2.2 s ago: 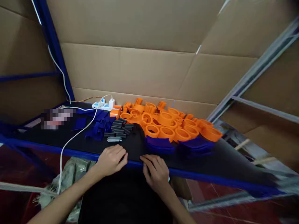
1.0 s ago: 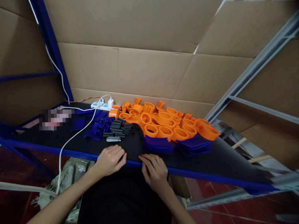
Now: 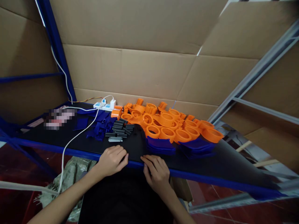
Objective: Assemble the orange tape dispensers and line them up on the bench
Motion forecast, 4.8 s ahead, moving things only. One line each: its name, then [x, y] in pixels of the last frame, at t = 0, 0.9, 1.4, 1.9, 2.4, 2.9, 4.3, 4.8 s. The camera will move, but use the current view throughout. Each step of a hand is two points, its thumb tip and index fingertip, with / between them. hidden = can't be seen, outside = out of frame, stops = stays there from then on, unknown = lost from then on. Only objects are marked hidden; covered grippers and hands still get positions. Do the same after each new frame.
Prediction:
orange tape dispenser body: [205, 126] [205, 126] [205, 126] [205, 126] [205, 126] [205, 126] hidden [215, 100]

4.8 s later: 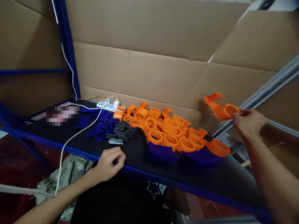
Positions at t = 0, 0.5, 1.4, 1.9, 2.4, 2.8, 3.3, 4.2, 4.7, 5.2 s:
orange tape dispenser body: [223, 110] [113, 174] [114, 186] [116, 190] [109, 184] [112, 181] [118, 180] [108, 179] stops
serrated metal blade: hidden hidden [121, 135] [123, 151] [116, 145] [115, 143] [114, 143] [110, 141] [108, 140] [106, 140]
black roller: hidden hidden hidden hidden hidden hidden [121, 145] [112, 145] [111, 143] [109, 143]
left hand: [123, 155]/[125, 158] [102, 152]/[113, 140] [117, 154]/[122, 151] [125, 157]/[126, 154] [115, 147]/[122, 150] [114, 145]/[121, 147] [118, 148]/[120, 145] [110, 142]/[117, 148] [109, 141]/[117, 145] [107, 141]/[114, 140]
right hand: [233, 105]/[235, 110] [130, 166]/[129, 171] [123, 138]/[124, 138] [129, 152]/[128, 153] [123, 128]/[123, 124] [125, 126]/[125, 124] [127, 147]/[124, 143] [115, 122]/[112, 116] [113, 114]/[113, 112] [119, 147]/[117, 136]

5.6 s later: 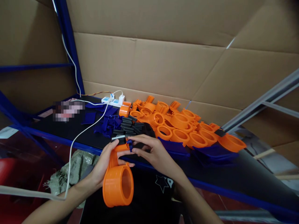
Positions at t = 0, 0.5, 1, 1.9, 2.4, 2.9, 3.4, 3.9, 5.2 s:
orange tape dispenser body: [118, 179] [117, 181] [119, 187] [123, 182] [122, 182] [129, 176] [127, 180] [131, 183] [131, 181]
serrated metal blade: [118, 138] [122, 140] [123, 144] [123, 146] [123, 142] [123, 141] [123, 140] [125, 145] hidden
black roller: [121, 141] [124, 144] [122, 148] [123, 151] [124, 147] hidden hidden hidden hidden
small blue side clip: [130, 144] [131, 147] [130, 153] [131, 155] [132, 148] [123, 149] [115, 150] [119, 156] [110, 151]
curved blue dispenser cover: [174, 148] [174, 148] [174, 148] [174, 148] [174, 148] [174, 148] [167, 145] [166, 146] [138, 151]
left hand: [119, 140]/[125, 141] [122, 142]/[129, 149] [128, 153]/[127, 148] [129, 155]/[128, 148] [115, 139]/[128, 135] [107, 136]/[125, 133] [115, 141]/[126, 140] [119, 149]/[127, 143] [114, 142]/[122, 137]
right hand: [133, 149]/[127, 137] [134, 151]/[128, 142] [137, 157]/[130, 146] [139, 160]/[129, 151] [145, 160]/[138, 150] [134, 170]/[131, 170] [171, 149]/[166, 146] [170, 148]/[164, 146] [146, 161]/[150, 142]

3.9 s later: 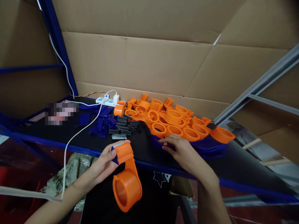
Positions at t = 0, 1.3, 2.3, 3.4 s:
orange tape dispenser body: [127, 180] [126, 178] [130, 167] [114, 169]
serrated metal blade: [120, 144] hidden hidden [100, 166]
small blue side clip: [114, 156] [105, 150] [104, 149] hidden
curved blue dispenser cover: [160, 142] [131, 149] [128, 149] [133, 174]
left hand: [114, 148]/[122, 142] [108, 142]/[117, 136] [106, 142]/[109, 135] [118, 191]/[116, 147]
right hand: [164, 144]/[159, 142] [141, 158]/[145, 139] [136, 160]/[143, 151] [136, 161]/[138, 159]

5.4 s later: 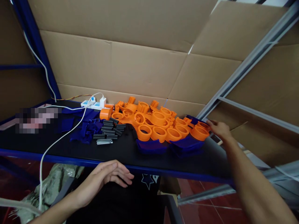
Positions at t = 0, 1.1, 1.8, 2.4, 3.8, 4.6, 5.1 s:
orange tape dispenser body: [199, 133] [104, 180] [86, 181] [94, 181] [100, 177] [100, 184] [101, 184]
serrated metal blade: hidden hidden [109, 143] [104, 140] [97, 139] [100, 143] [102, 144]
black roller: hidden hidden hidden hidden [114, 135] [101, 147] [101, 148]
left hand: [117, 161]/[129, 173] [96, 150]/[112, 144] [90, 146]/[103, 142] [99, 147]/[106, 143] [97, 146]/[100, 143] [102, 147]/[107, 145] [103, 148]/[107, 147]
right hand: [206, 117]/[206, 122] [114, 187]/[118, 192] [113, 141]/[109, 141] [112, 139]/[111, 142] [118, 137]/[114, 133] [113, 151]/[104, 148] [114, 152]/[107, 151]

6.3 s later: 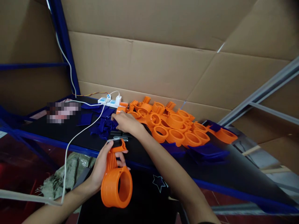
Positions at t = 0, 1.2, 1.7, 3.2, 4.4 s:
orange tape dispenser body: [116, 179] [116, 175] [116, 183] [128, 180] [129, 180]
serrated metal blade: [114, 140] [111, 137] [117, 140] [121, 140] [121, 140]
black roller: [117, 144] [115, 141] [120, 144] [124, 145] hidden
small blue side clip: [114, 123] [124, 136] [127, 144] [130, 147] [115, 150]
left hand: [114, 141]/[120, 148] [112, 139]/[118, 142] [117, 142]/[124, 149] [120, 152]/[125, 140] [115, 140]/[129, 145]
right hand: [117, 126]/[113, 119] [126, 140]/[118, 128] [132, 150]/[126, 136] [144, 167]/[138, 159] [166, 148]/[165, 149]

